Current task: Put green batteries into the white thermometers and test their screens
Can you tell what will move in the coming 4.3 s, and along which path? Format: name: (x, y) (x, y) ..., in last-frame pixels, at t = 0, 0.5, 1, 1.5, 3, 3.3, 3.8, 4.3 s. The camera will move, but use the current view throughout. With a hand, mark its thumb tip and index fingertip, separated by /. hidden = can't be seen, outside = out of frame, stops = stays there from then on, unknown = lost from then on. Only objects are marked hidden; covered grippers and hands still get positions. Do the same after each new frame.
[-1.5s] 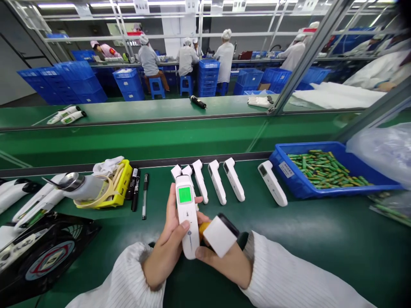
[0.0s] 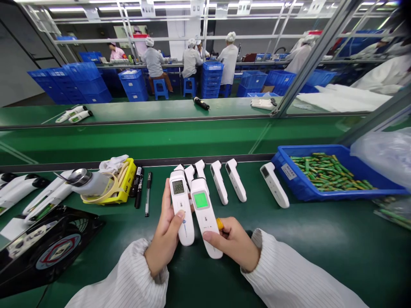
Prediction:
white infrared thermometer: (182, 208) (183, 210) (165, 162) (165, 147) (58, 150) stops
white infrared thermometer: (207, 218) (222, 216) (290, 219) (355, 222) (347, 239) stops
white infrared thermometer: (179, 169) (179, 169) (179, 169) (179, 169) (182, 214) (180, 214) (193, 214) (193, 216)
white infrared thermometer: (274, 185) (274, 185) (274, 185) (274, 185) (232, 209) (231, 212) (216, 207) (217, 208)
left hand: (182, 205)/(168, 181) (183, 208)/(170, 180) (176, 161)/(169, 150) (180, 154)/(179, 153) (189, 199)/(183, 185) (187, 200)/(179, 184) (200, 218)/(181, 185) (199, 218)/(182, 185)
right hand: (201, 231)/(216, 243) (216, 223)/(227, 238) unknown

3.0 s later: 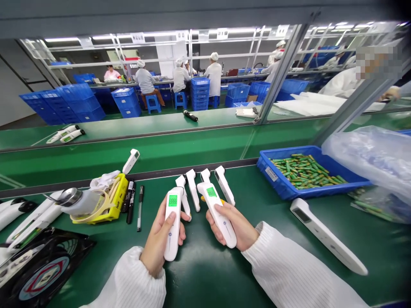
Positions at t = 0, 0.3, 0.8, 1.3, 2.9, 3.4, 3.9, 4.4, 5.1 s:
white infrared thermometer: (172, 224) (171, 224) (181, 222) (181, 225) (174, 224) (175, 225) (175, 226) (181, 227) (184, 226)
white infrared thermometer: (219, 215) (219, 217) (204, 214) (205, 215) (194, 219) (180, 184) (195, 222) (199, 224) (205, 221)
left hand: (177, 209)/(173, 195) (176, 210)/(169, 195) (187, 226)/(170, 195) (187, 226)/(171, 195) (190, 227)/(163, 197) unknown
right hand: (213, 202)/(213, 209) (211, 203)/(211, 211) (203, 223)/(195, 216) (206, 217)/(194, 214) (195, 236)/(194, 247) (121, 247)/(135, 209) (185, 251)/(200, 262) (177, 259)/(182, 256) (185, 250)/(182, 237)

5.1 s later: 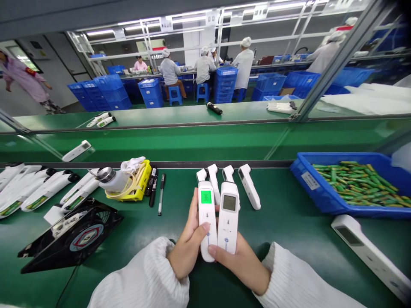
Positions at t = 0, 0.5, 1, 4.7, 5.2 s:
white infrared thermometer: (207, 221) (209, 221) (208, 221) (65, 254) (188, 228)
white infrared thermometer: (228, 219) (227, 222) (226, 222) (100, 227) (204, 219)
left hand: (207, 218)/(197, 191) (208, 220)/(200, 192) (207, 220)/(199, 192) (95, 243)/(72, 207) (207, 247)/(187, 204)
right hand: (208, 245)/(202, 230) (208, 246)/(205, 242) (208, 247)/(201, 237) unknown

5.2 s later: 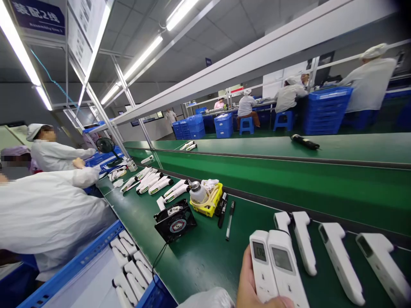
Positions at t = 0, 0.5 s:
white infrared thermometer: (263, 270) (263, 283)
white infrared thermometer: (286, 272) (287, 291)

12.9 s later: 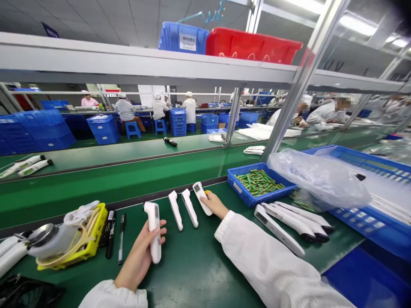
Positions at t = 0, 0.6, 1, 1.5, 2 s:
white infrared thermometer: (154, 232) (161, 248) (159, 252) (167, 245) (167, 247)
white infrared thermometer: (203, 198) (195, 225) (196, 228) (186, 232) (186, 236)
left hand: (160, 224)/(158, 214) (167, 229)/(170, 225) (163, 226)/(166, 220) (172, 239)/(156, 214) (170, 240)/(156, 215)
right hand: (200, 198)/(202, 199) (189, 218)/(193, 222) (191, 218)/(190, 225) (182, 237)/(178, 225) (185, 236)/(178, 229)

